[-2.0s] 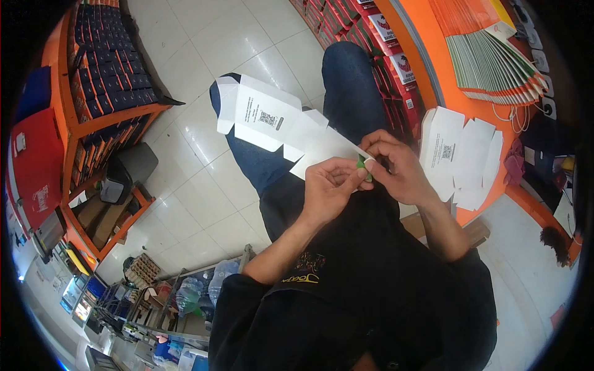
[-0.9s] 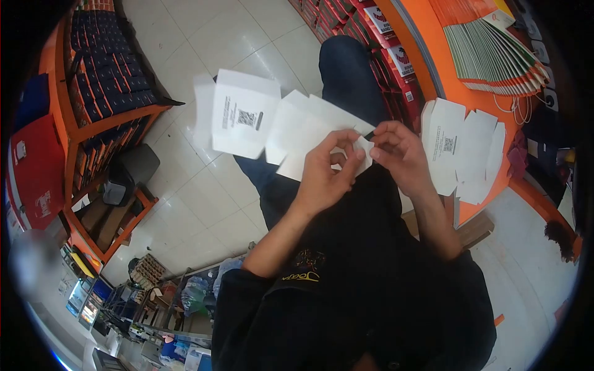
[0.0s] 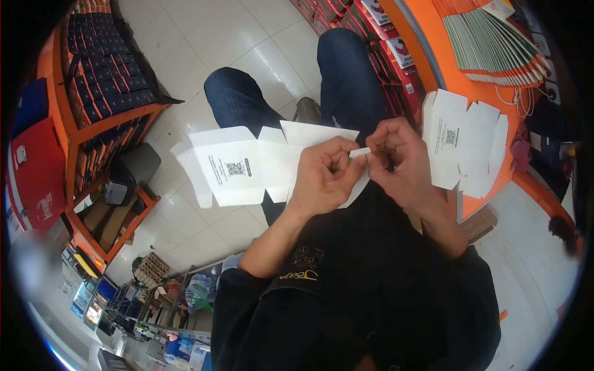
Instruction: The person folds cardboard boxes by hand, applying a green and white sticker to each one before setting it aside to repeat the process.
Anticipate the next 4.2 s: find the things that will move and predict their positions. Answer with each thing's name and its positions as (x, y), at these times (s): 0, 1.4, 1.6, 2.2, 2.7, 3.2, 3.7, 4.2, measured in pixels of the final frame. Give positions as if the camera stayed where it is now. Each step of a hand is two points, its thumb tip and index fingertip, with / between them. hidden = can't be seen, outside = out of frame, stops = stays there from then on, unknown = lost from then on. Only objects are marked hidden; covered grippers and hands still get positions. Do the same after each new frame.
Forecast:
printed cardboard food box: (271, 165) (309, 119) (293, 124) (303, 112) (302, 110) (299, 112) (299, 108) (302, 104)
left hand: (362, 162)/(361, 154) (363, 161)/(364, 157) (369, 174)/(368, 167) (356, 162)/(361, 157) (357, 164)/(361, 160) (364, 163)/(362, 153) (365, 167)/(366, 158) (365, 162)/(367, 159)
right hand: (370, 159)/(376, 138) (376, 144)/(383, 147) (374, 147)/(379, 149) (374, 154)/(374, 154) (375, 155)/(377, 154) (376, 157)/(378, 157) (375, 158)/(376, 160) (369, 162)/(375, 164)

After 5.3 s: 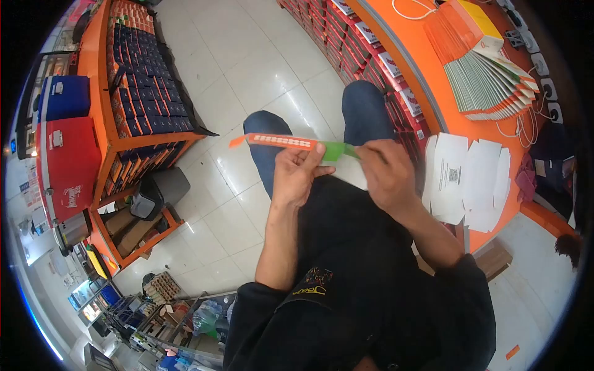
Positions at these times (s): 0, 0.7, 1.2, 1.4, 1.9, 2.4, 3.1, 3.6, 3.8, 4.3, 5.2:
printed cardboard food box: (314, 148) (299, 181) (304, 180) (303, 177) (296, 185) (301, 187) (299, 183) (294, 187) (315, 178) (313, 125) (291, 151)
left hand: (323, 146)/(326, 146) (328, 163)/(331, 159) (333, 171)/(334, 162) (327, 171)/(328, 161) (326, 178)/(323, 165) (336, 196)/(331, 180) (334, 210)/(325, 190) (330, 216)/(318, 194) (336, 212)/(323, 189) (319, 166)/(310, 148) (330, 154)/(323, 142)
right hand: (366, 161)/(363, 151) (352, 151)/(350, 149) (354, 161)/(358, 159) (355, 162)/(357, 159) (352, 160)/(351, 154) (350, 157)/(352, 156) (348, 152)/(349, 151) (340, 163)/(342, 155) (345, 156)/(361, 153) (352, 140)/(366, 129) (344, 153)/(343, 145)

